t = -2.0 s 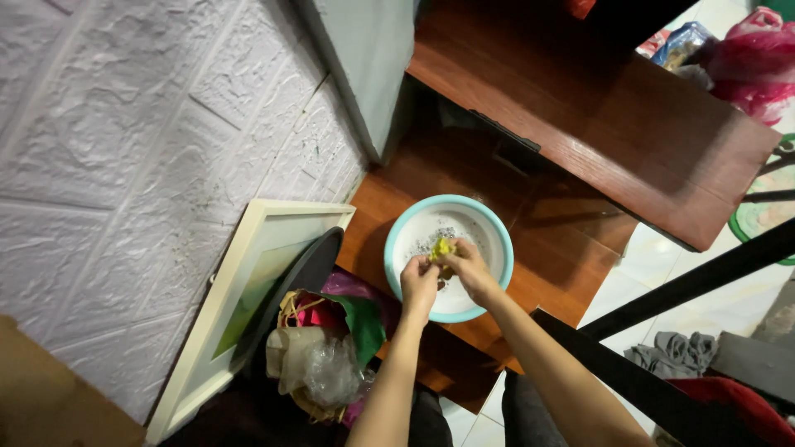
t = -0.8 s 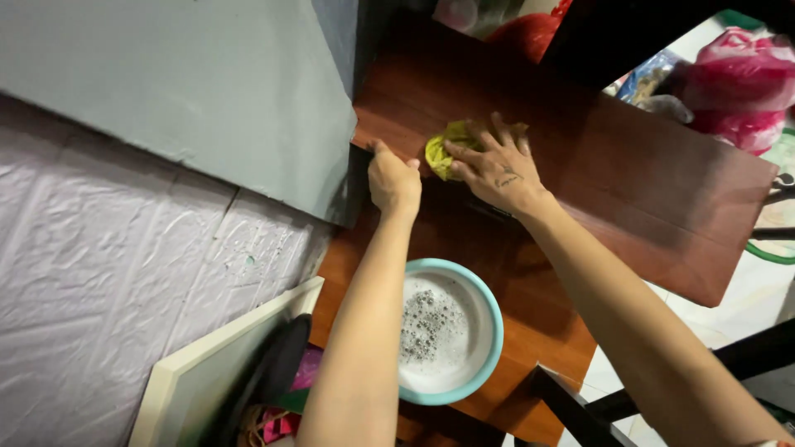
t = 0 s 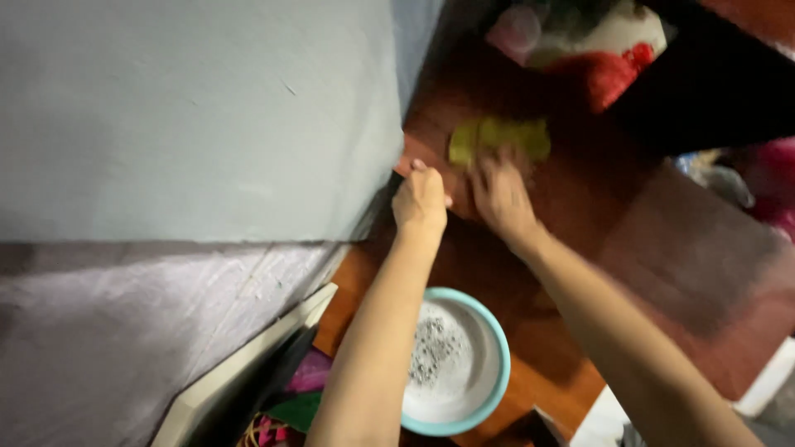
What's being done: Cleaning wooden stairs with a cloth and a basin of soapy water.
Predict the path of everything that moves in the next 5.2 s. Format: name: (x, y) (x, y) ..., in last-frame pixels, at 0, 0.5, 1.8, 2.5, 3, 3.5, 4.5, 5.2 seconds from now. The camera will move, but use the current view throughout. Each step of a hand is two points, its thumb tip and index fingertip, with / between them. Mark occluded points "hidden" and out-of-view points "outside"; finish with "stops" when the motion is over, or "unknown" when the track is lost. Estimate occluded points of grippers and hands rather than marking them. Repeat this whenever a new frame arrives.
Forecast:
yellow cleaning cloth: (498, 142) (491, 61) (569, 112) (423, 130) (448, 148) (434, 101) (580, 114) (527, 134)
left hand: (427, 162)/(433, 184) (433, 157)/(436, 179) (430, 163)/(426, 175) (428, 190)/(409, 168) (403, 209)/(402, 186) (431, 202)/(434, 178) (483, 195)/(487, 164) (480, 173)/(483, 160)
right hand: (472, 169)/(472, 145) (471, 71)/(464, 48) (568, 129)/(563, 102) (421, 173)/(406, 151) (441, 192)/(437, 165) (453, 125)/(444, 115) (577, 131)/(567, 112) (505, 170)/(502, 154)

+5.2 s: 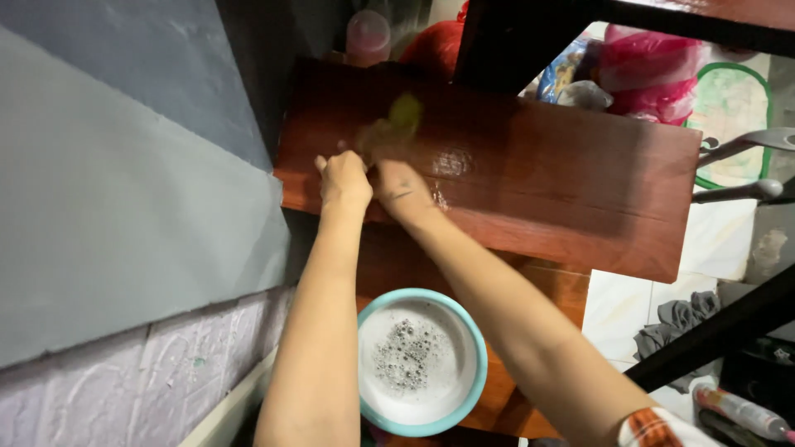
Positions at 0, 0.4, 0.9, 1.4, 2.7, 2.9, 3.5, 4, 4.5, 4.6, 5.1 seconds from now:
yellow cleaning cloth: (394, 125) (491, 186) (456, 173) (535, 192) (608, 140) (574, 178) (648, 172) (551, 201) (581, 223) (580, 223) (626, 212)
left hand: (365, 183)/(363, 169) (358, 170)/(363, 167) (408, 180)/(399, 162) (468, 216)/(464, 198) (466, 202)/(466, 194) (468, 199)/(468, 193) (466, 195)/(467, 195) (464, 201)/(461, 195) (517, 219)/(519, 204) (524, 211)/(522, 207) (554, 213)/(550, 210)
right hand: (391, 167)/(384, 153) (461, 217)/(462, 196) (450, 222)/(435, 187) (504, 230)/(499, 203) (581, 175)/(583, 139) (544, 215)/(551, 171) (607, 200)/(625, 159) (535, 246)/(538, 200) (558, 260)/(559, 222) (567, 259)/(564, 225) (602, 250)/(608, 210)

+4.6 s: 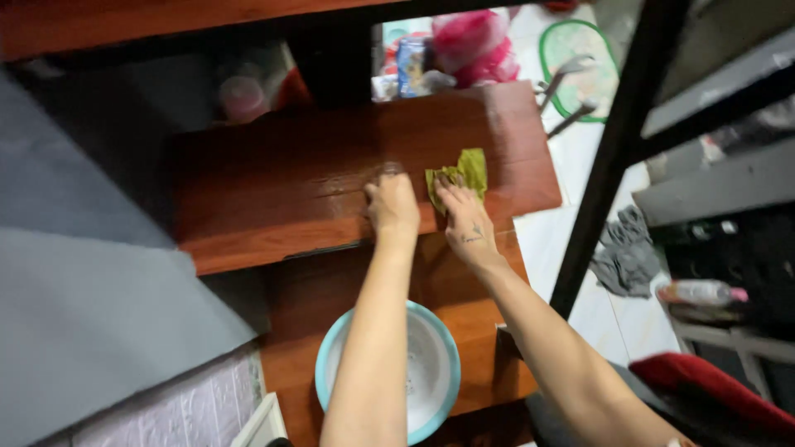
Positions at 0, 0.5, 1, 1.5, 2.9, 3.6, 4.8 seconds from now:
yellow cleaning cloth: (458, 178) (489, 154) (498, 96) (522, 72) (547, 74) (548, 90) (581, 186)
left hand: (402, 186)/(402, 182) (430, 177)/(429, 175) (440, 167)/(427, 153) (434, 159)/(417, 142) (445, 156)/(441, 142) (446, 161)/(441, 144) (431, 181)/(434, 164)
right hand: (460, 215)/(445, 185) (484, 196)/(473, 158) (474, 121)/(473, 94) (509, 99)/(504, 66) (524, 89)/(536, 59) (520, 92)/(523, 79) (551, 200)/(576, 168)

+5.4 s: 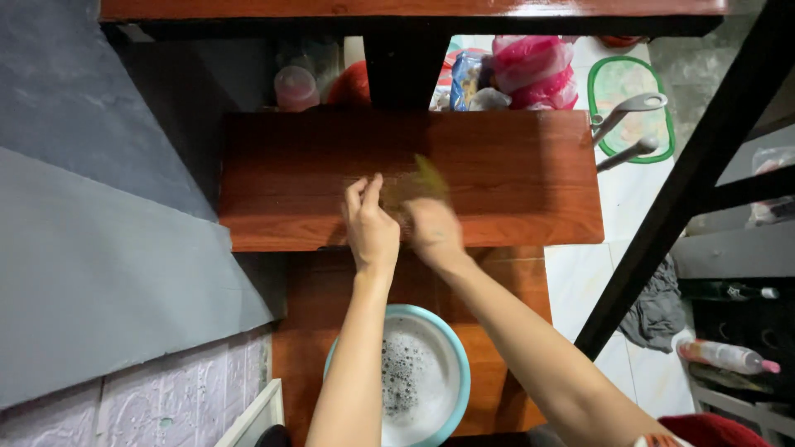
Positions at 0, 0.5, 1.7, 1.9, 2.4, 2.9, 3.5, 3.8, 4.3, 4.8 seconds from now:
yellow cleaning cloth: (415, 186) (425, 121) (494, 215) (471, 203) (474, 129) (580, 160) (492, 212) (365, 192) (269, 249) (337, 394)
left hand: (376, 204)/(379, 177) (348, 209)/(349, 182) (380, 212)/(387, 184) (407, 213)/(416, 188) (442, 196)/(454, 167) (482, 198)/(496, 170) (424, 230)/(429, 198) (335, 260)/(318, 226) (281, 343)/(258, 319) (323, 435)/(306, 419)
right hand: (421, 216)/(415, 205) (412, 147)/(407, 117) (470, 238)/(466, 209) (467, 228)/(460, 194) (463, 155)/(460, 125) (559, 173)/(574, 143) (470, 237)/(475, 207) (344, 232)/(346, 216) (297, 268)/(253, 267) (347, 385)/(325, 368)

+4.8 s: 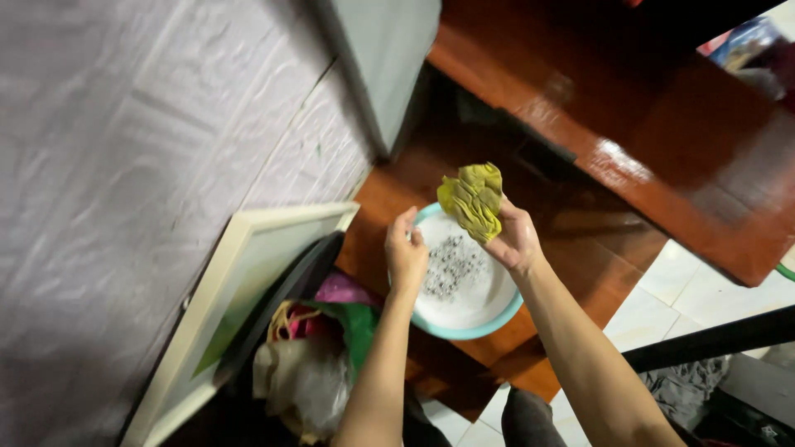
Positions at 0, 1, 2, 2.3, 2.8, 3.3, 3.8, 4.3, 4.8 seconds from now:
yellow cleaning cloth: (472, 200) (487, 303) (495, 299) (509, 329) (494, 271) (425, 221) (423, 215) (370, 177) (485, 199)
white basin with turquoise rim: (460, 269) (447, 284) (453, 298) (467, 326) (489, 334) stops
left hand: (417, 231)/(413, 210) (410, 318)/(405, 300) (389, 315)/(381, 285) (403, 337)/(397, 309) (411, 310)/(399, 290) (404, 259)/(395, 245) (404, 255)/(395, 241) (383, 250)/(377, 235) (411, 228)/(409, 215)
right hand: (492, 196)/(476, 176) (503, 297)/(488, 285) (512, 282)/(498, 278) (528, 312)/(513, 306) (509, 258)/(498, 247) (433, 237)/(423, 218) (428, 237)/(417, 220) (382, 200)/(358, 189) (483, 226)/(463, 203)

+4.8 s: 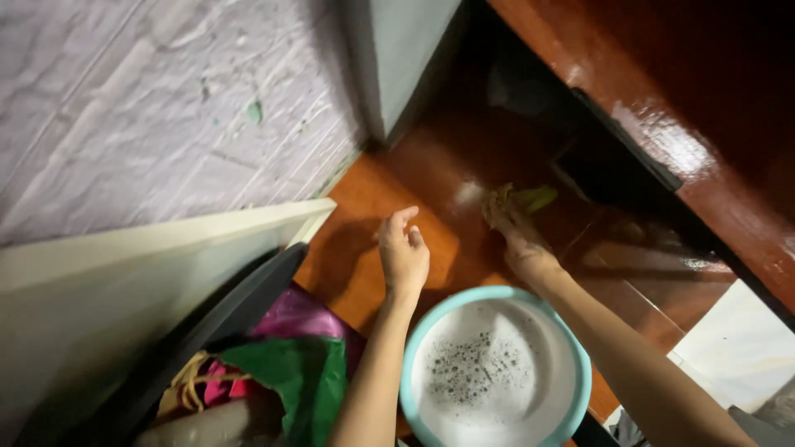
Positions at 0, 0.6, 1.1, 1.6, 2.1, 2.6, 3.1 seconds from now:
yellow cleaning cloth: (514, 204) (495, 139) (523, 246) (419, 244) (335, 282) (394, 242) (387, 289)
left hand: (414, 230)/(413, 212) (449, 208)/(454, 189) (396, 267)/(398, 247) (363, 298)/(356, 273) (364, 318)/(341, 307) (375, 346)/(372, 322) (424, 369)/(418, 349)
right hand: (506, 239)/(484, 205) (482, 152)/(474, 136) (467, 227)/(463, 195) (423, 256)/(403, 232) (351, 310)/(324, 306) (399, 253)/(383, 230) (397, 325)/(379, 308)

